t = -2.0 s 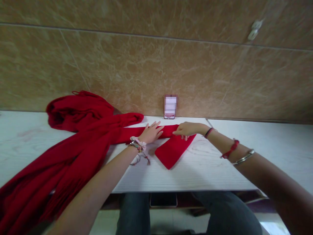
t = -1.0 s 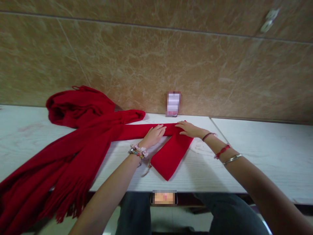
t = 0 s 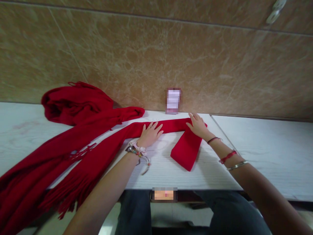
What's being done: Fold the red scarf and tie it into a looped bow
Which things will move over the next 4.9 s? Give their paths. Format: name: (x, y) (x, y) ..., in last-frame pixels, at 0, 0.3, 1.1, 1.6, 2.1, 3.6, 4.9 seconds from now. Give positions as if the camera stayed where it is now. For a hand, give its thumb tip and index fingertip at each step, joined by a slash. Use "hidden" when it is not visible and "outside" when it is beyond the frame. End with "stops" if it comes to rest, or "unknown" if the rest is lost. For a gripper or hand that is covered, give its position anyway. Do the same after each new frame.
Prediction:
left hand: (162, 132)/(162, 126) (162, 132)/(162, 125) (154, 129)/(159, 128) (155, 131)/(162, 130) (159, 129)/(161, 130) (150, 134)/(163, 131) (157, 131)/(158, 124)
right hand: (187, 124)/(187, 115) (181, 129)/(178, 124) (180, 127)/(178, 129) (180, 129)/(174, 129) (175, 128)/(174, 130) (178, 129)/(173, 130) (166, 128)/(164, 121)

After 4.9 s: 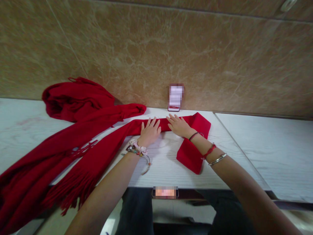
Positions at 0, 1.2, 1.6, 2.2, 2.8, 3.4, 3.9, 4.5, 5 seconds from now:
red fringed scarf: (165, 124) (169, 124) (167, 124) (163, 125) (170, 124) (165, 125) (160, 125) (161, 124) (171, 123)
right hand: (169, 126)/(166, 119) (176, 125)/(180, 119) unknown

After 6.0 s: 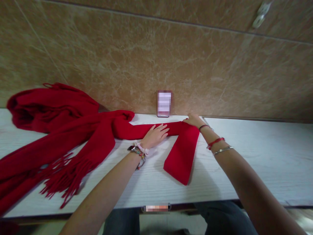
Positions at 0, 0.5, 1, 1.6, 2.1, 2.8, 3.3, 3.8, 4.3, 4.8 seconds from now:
red fringed scarf: (173, 129) (173, 128) (173, 128) (173, 128) (171, 128) (172, 128) (171, 128) (168, 128) (160, 129) (157, 130)
left hand: (167, 134)/(169, 130) (168, 134)/(170, 130) (167, 135)/(170, 129) (168, 134)/(171, 130) (167, 133)/(170, 130) (169, 137)/(170, 131) (166, 136)/(167, 129) (163, 135)/(164, 128) (153, 129)/(151, 123) (152, 130)/(151, 122)
right hand: (185, 120)/(187, 118) (189, 120)/(186, 118) (191, 117)/(189, 116) (187, 125)/(180, 124) (180, 133)/(175, 130) (189, 124)/(188, 122) (175, 135)/(176, 127) (174, 138)/(170, 133) (168, 134)/(164, 127) (162, 130)/(159, 123)

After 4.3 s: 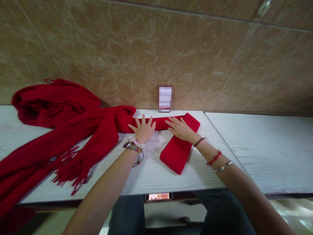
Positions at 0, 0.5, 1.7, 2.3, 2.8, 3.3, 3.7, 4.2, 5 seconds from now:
red fringed scarf: (161, 123) (158, 124) (163, 123) (168, 122) (167, 122) (168, 123) (165, 123) (163, 123) (161, 123)
left hand: (154, 123)/(152, 117) (153, 124)/(152, 117) (175, 135)/(172, 138) (166, 131)/(163, 127) (173, 137)/(172, 134) (169, 141)/(165, 129) (158, 157)/(160, 140) (159, 158)/(160, 145) (160, 154)/(157, 144)
right hand: (169, 128)/(165, 121) (163, 124)/(160, 117) (191, 123)/(190, 115) (190, 122)/(188, 116) (183, 126)/(180, 120) (175, 134)/(172, 125) (173, 140)/(171, 130) (171, 144)/(166, 129) (167, 154)/(162, 135)

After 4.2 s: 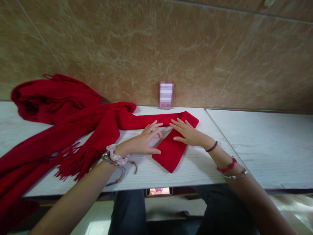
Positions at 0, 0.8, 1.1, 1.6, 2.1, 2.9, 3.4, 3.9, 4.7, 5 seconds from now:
red fringed scarf: (164, 119) (162, 120) (154, 121) (153, 122) (161, 131) (158, 133) (159, 133) (160, 134) (162, 135) (164, 135)
left hand: (160, 154)/(161, 141) (161, 151)/(158, 141) (117, 119)/(111, 114) (132, 116)/(132, 112) (155, 121)/(154, 123) (141, 119)/(145, 117) (139, 120)/(143, 117) (140, 122)/(143, 118) (153, 131)/(154, 129) (155, 131)/(158, 128)
right hand: (172, 140)/(167, 126) (168, 151)/(162, 132) (169, 135)/(164, 126) (169, 132)/(163, 126) (169, 130)/(164, 119) (166, 132)/(158, 120) (165, 133)/(156, 121) (169, 131)/(164, 131) stops

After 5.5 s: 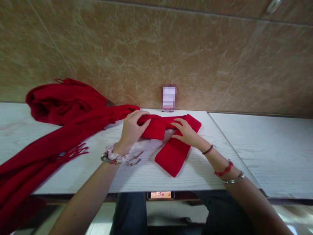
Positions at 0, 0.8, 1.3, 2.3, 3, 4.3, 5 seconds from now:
red fringed scarf: (167, 125) (173, 134) (172, 135) (170, 134) (171, 132) (172, 133) (175, 136)
left hand: (150, 120)/(151, 116) (172, 125)/(172, 124) (165, 135)/(163, 138) (162, 132)/(160, 135) (160, 128)/(156, 131) (151, 118)/(148, 115) (153, 131)/(153, 128)
right hand: (172, 136)/(168, 127) (184, 132)/(181, 135) (178, 128)/(175, 129) (183, 119)/(179, 119) (189, 138)/(187, 142) (194, 132)/(193, 133) (197, 134)/(195, 132)

